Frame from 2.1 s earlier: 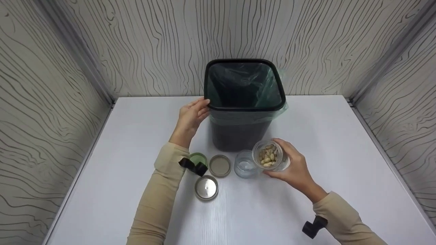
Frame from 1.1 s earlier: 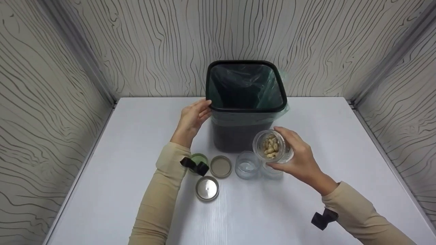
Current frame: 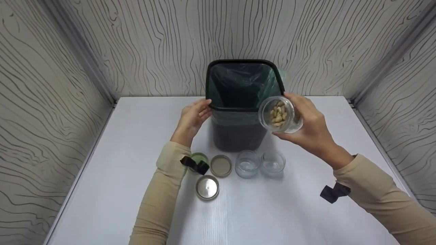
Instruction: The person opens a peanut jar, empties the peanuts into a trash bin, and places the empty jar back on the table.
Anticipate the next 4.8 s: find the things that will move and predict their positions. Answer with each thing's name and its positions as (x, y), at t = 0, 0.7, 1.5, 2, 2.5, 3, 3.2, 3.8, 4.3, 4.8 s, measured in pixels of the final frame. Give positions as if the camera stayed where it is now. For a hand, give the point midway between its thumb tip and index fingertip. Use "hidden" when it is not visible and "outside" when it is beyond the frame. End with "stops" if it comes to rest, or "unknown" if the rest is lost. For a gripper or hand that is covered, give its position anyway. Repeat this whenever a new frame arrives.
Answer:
clear glass jar: (280, 114) (283, 95) (284, 84) (285, 83) (282, 84) stops
right hand: (284, 120) (289, 101) (291, 87) (291, 86) stops

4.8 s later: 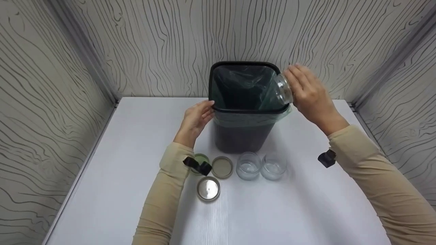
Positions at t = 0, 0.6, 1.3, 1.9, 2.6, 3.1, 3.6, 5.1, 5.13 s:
clear glass jar: (284, 88) (282, 87) (283, 86) (279, 88) (277, 90) (275, 90) (275, 90) (289, 89) (290, 89)
right hand: (294, 85) (291, 84) (292, 82) (289, 83) (285, 86) (285, 85) (281, 87) (297, 91) (298, 91)

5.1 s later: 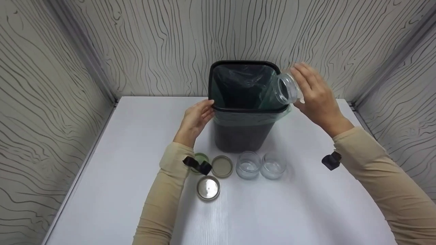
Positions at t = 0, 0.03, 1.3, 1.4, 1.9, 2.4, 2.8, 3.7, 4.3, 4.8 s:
clear glass jar: (289, 88) (290, 88) (297, 110) (297, 112) (296, 124) (291, 137) (289, 143) (277, 162) (273, 172) (269, 177)
right hand: (297, 90) (298, 90) (303, 114) (303, 116) (301, 128) (295, 140) (292, 146) (280, 167) (276, 177) (272, 182)

